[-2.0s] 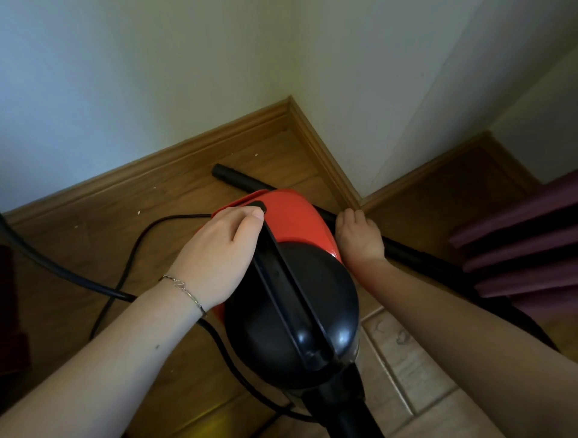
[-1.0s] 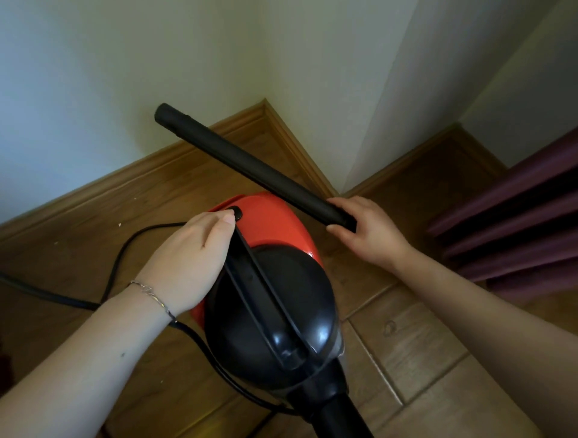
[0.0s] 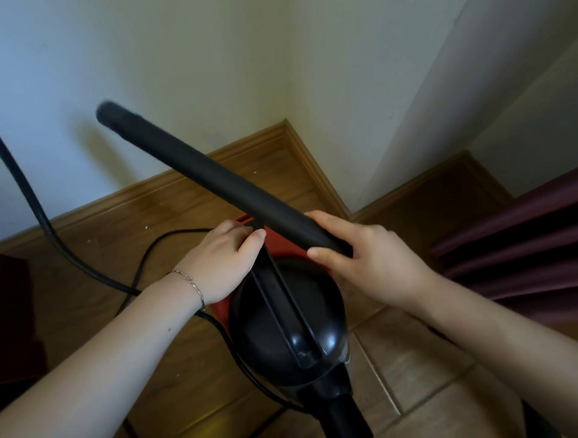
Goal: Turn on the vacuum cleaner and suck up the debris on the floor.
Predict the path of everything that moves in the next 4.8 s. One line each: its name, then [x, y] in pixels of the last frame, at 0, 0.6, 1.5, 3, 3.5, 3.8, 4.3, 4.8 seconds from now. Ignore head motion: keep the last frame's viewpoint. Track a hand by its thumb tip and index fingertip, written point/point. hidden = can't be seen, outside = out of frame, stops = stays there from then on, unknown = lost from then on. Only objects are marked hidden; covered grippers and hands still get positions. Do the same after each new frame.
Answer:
black vacuum hose with crevice nozzle: [262, 206] [314, 236] [354, 247] [451, 410] outside outside outside outside
left hand: [261, 227]/[261, 227] [275, 227]/[262, 227] [271, 230]/[254, 233] unknown
right hand: [307, 249]/[296, 205] [365, 285]/[357, 236] [413, 304]/[398, 245] outside/[532, 432] outside outside outside outside

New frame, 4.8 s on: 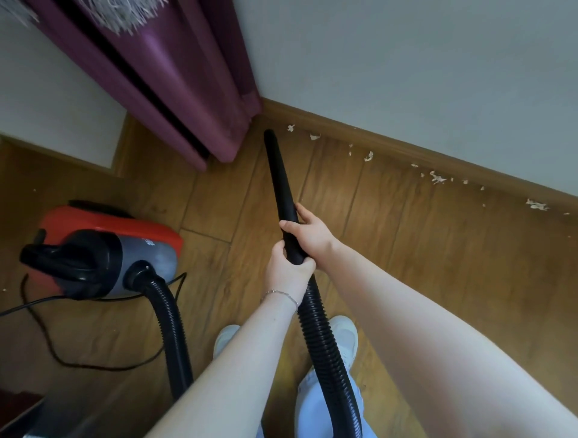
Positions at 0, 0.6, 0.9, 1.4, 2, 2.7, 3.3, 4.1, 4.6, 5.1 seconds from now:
black vacuum hose with crevice nozzle: [285, 203] [296, 199] [297, 202] [325, 218] [352, 222] [382, 221] [374, 217] [374, 215] [389, 217] [442, 234]
left hand: [311, 257]/[294, 238] [324, 295]/[297, 253] [308, 298]/[286, 266] [316, 324]/[299, 289] [351, 316]/[335, 294] [401, 333]/[374, 282] [397, 322]/[371, 275] [404, 326]/[380, 275] [417, 331]/[396, 280] [450, 337]/[430, 286]
right hand: [282, 224]/[296, 202] [292, 215]/[300, 202] [289, 217]/[305, 203] [312, 228]/[335, 219] [334, 237]/[354, 224] [366, 239]/[381, 225] [360, 229]/[373, 215] [365, 229]/[374, 217] [380, 234]/[388, 223] [423, 246]/[430, 239]

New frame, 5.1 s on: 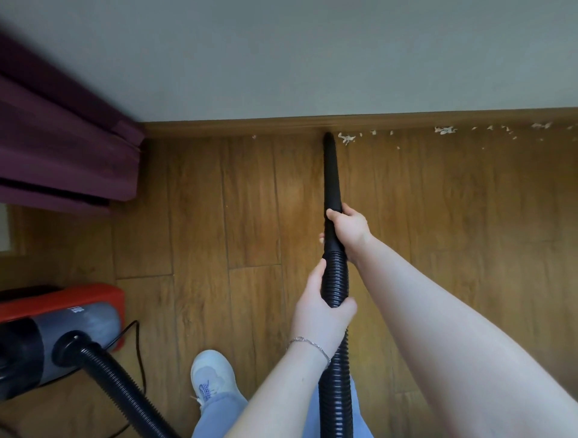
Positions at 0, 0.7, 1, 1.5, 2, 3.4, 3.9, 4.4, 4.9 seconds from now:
black vacuum hose with crevice nozzle: [332, 199] [368, 196] [380, 186] [404, 180] [423, 189] [455, 167] [492, 154] [517, 160] [522, 141]
left hand: [354, 297]/[329, 253] [391, 294]/[367, 251] [395, 278]/[372, 236] [421, 276]/[400, 235] [445, 279]/[417, 243] [446, 243]/[436, 205] [479, 221]/[476, 185] [501, 216]/[497, 181] [503, 193]/[503, 160]
right hand: [326, 214]/[337, 204] [358, 213]/[365, 202] [368, 202]/[369, 194] [391, 201]/[393, 193] [407, 207]/[414, 201] [424, 184]/[428, 181] [460, 171]/[455, 173] [483, 175]/[477, 178] [486, 155]/[480, 157]

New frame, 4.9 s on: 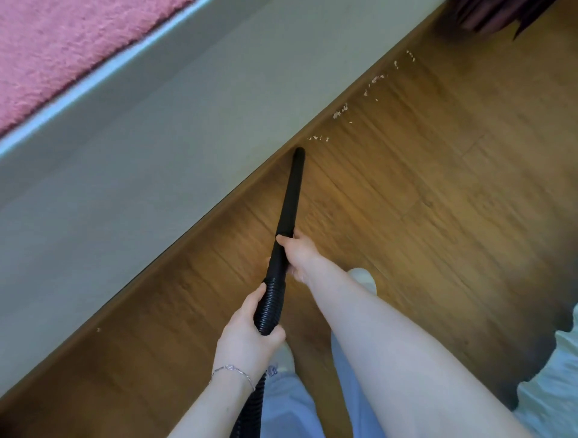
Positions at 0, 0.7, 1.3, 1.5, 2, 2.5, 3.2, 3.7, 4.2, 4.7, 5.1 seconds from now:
black vacuum hose with crevice nozzle: [287, 219] [316, 202] [350, 181] [361, 173] [358, 162] [391, 143] [392, 124] [403, 97] [398, 96] [407, 107] [426, 102]
left hand: [279, 327]/[267, 279] [316, 299]/[301, 254] [355, 273]/[342, 227] [366, 261]/[353, 217] [369, 250]/[354, 207] [398, 224]/[387, 184] [406, 198]/[392, 160] [416, 164]/[400, 128] [402, 150]/[390, 127] [410, 168]/[400, 148] [437, 160]/[423, 137]
right hand: [276, 239]/[282, 230] [308, 222]/[310, 215] [339, 202]/[339, 198] [349, 194]/[348, 192] [347, 185]/[345, 182] [378, 167]/[376, 166] [378, 148]/[374, 149] [383, 120]/[381, 125] [379, 122]/[377, 121] [390, 133]/[390, 126] [408, 128]/[407, 125]

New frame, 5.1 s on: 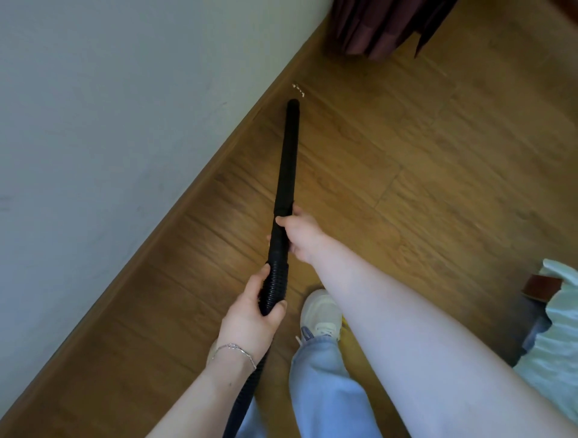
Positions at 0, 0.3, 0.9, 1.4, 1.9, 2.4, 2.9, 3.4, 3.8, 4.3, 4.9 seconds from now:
black vacuum hose with crevice nozzle: [284, 194] [300, 174] [299, 181] [249, 254] [176, 397] outside outside outside outside outside outside
left hand: [286, 299]/[271, 260] [304, 273]/[289, 236] [321, 289]/[299, 252] [284, 371]/[261, 336] outside outside outside outside outside outside outside
right hand: [275, 221]/[282, 206] [292, 201]/[295, 188] [294, 211]/[295, 200] [250, 275]/[254, 257] [195, 396]/[197, 363] outside outside outside outside outside outside

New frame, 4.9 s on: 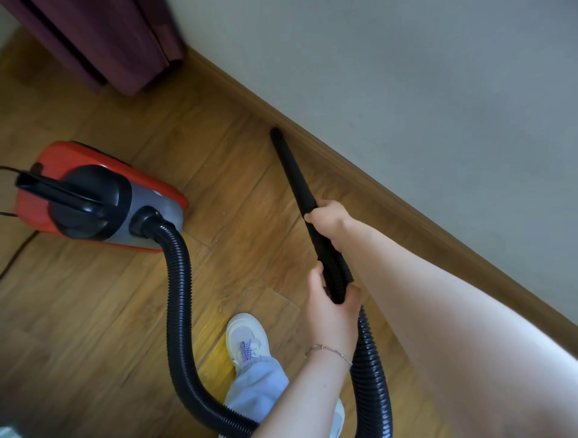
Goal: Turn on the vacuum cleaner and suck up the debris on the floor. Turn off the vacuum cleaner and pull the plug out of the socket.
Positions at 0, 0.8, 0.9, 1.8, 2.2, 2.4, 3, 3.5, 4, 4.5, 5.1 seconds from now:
black vacuum hose with crevice nozzle: [304, 196] [310, 212] [303, 218] [47, 199] outside outside outside [13, 154] [4, 155] [5, 157] [17, 163]
left hand: [357, 282]/[333, 257] [369, 304]/[345, 275] [369, 313]/[341, 286] [147, 298]/[140, 273] outside outside [38, 193]/outside [58, 196]/[33, 172] [54, 195]/[39, 171] [58, 199]/[35, 173] [58, 195]/[29, 177]
right hand: [309, 216]/[308, 205] [316, 231]/[317, 215] [309, 236]/[310, 217] [170, 259]/[156, 218] [34, 184]/[28, 160] [16, 170]/[21, 146] [50, 145]/[57, 132] [79, 162]/[85, 152] [75, 161]/[73, 153] [71, 160]/[70, 152] [71, 163]/[77, 154]

